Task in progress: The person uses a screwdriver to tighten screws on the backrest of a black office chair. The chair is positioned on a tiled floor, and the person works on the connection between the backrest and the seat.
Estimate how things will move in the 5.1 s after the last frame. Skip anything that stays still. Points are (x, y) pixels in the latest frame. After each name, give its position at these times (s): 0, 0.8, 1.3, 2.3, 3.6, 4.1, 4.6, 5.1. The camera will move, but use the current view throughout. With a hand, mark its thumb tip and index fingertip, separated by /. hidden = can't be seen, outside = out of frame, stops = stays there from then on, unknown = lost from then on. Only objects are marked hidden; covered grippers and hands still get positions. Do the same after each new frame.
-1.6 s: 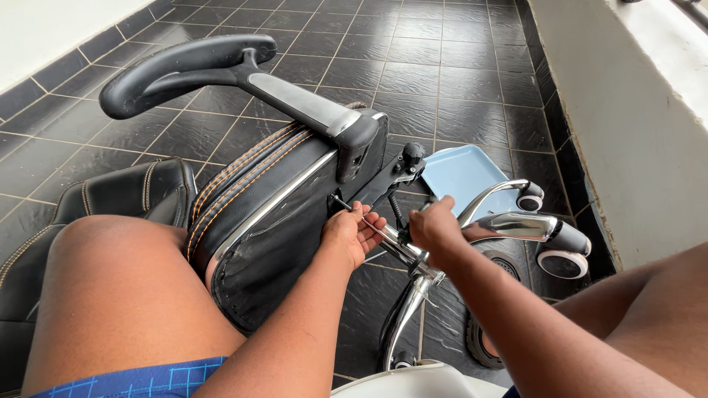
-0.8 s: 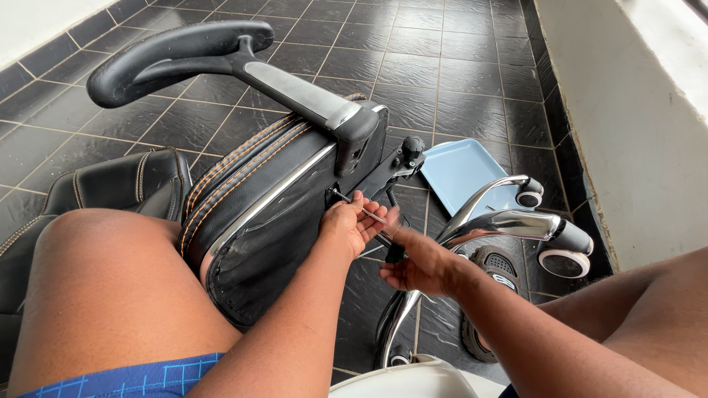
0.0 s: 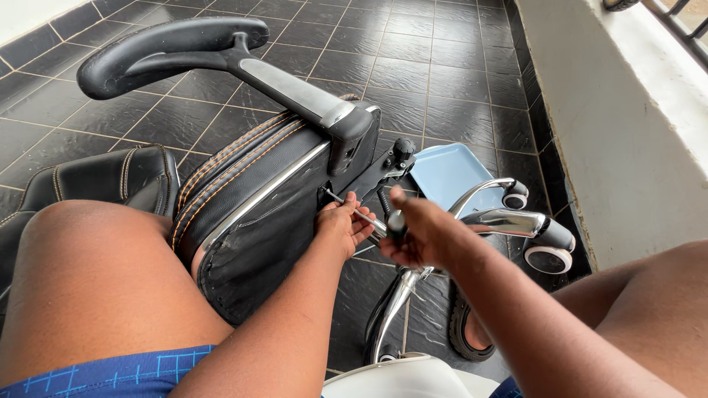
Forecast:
silver hex key: (356, 212) (352, 211) (359, 210) (361, 206) (359, 212) (372, 218) stops
green and black screwdriver: (396, 227) (417, 191) (404, 210) (379, 252) (409, 212) (393, 237) (364, 269) (393, 217)
left hand: (352, 190)/(357, 201) (330, 194)/(341, 190) (326, 185)/(338, 184) (324, 183)/(336, 184) (329, 187)/(347, 192) (337, 182)/(338, 192) (330, 179)/(342, 191) (328, 178)/(342, 191)
right hand: (396, 190)/(388, 231) (399, 196)/(423, 201) (385, 237)/(405, 213) (396, 210)/(399, 222) (383, 203)/(415, 205) (383, 240)/(387, 245) (374, 231)/(366, 257) (389, 177)/(385, 214)

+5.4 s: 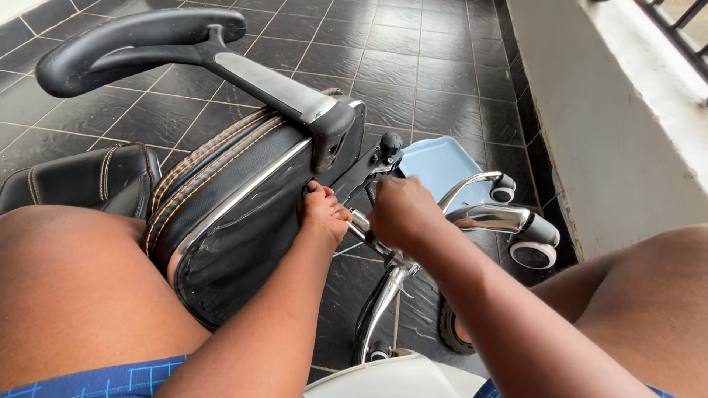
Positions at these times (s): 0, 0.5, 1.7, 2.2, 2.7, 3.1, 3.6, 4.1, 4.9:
silver hex key: (350, 224) (347, 221) (348, 206) (332, 199) (343, 209) (359, 216) (349, 209) (347, 211) (342, 210)
green and black screwdriver: hidden hidden (360, 265) (396, 196) (396, 200) (397, 203) stops
left hand: (312, 176)/(328, 191) (319, 188)/(326, 192) (336, 184)/(350, 193) (336, 186)/(348, 196) (332, 187)/(344, 195) (339, 188)/(340, 190) (317, 181)/(330, 187) (309, 186)/(323, 185) (303, 185)/(320, 186)
right hand: (370, 212)/(384, 199) (356, 221)/(411, 183) (365, 216)/(363, 251) (400, 169)/(388, 200) (408, 233)/(400, 226) (372, 206)/(370, 226) (384, 198)/(376, 221) (383, 221)/(370, 219) (376, 226)/(367, 235)

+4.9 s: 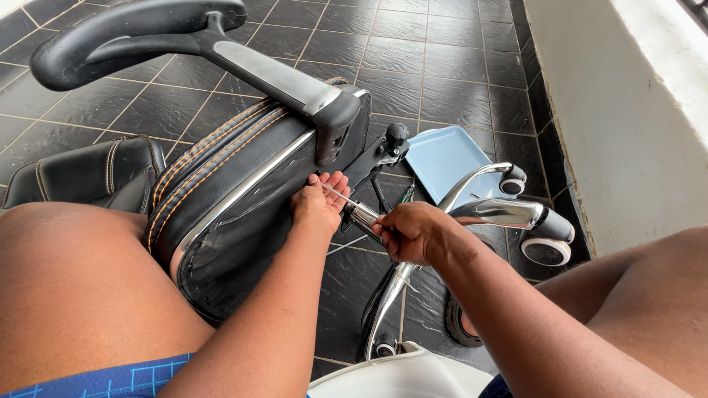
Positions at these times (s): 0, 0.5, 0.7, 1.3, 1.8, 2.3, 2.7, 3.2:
right hand: (384, 216)/(375, 225) (388, 218)/(378, 226) (384, 218)/(377, 228) (377, 227)/(371, 241) (402, 228)/(392, 236) (386, 218)/(375, 229) stops

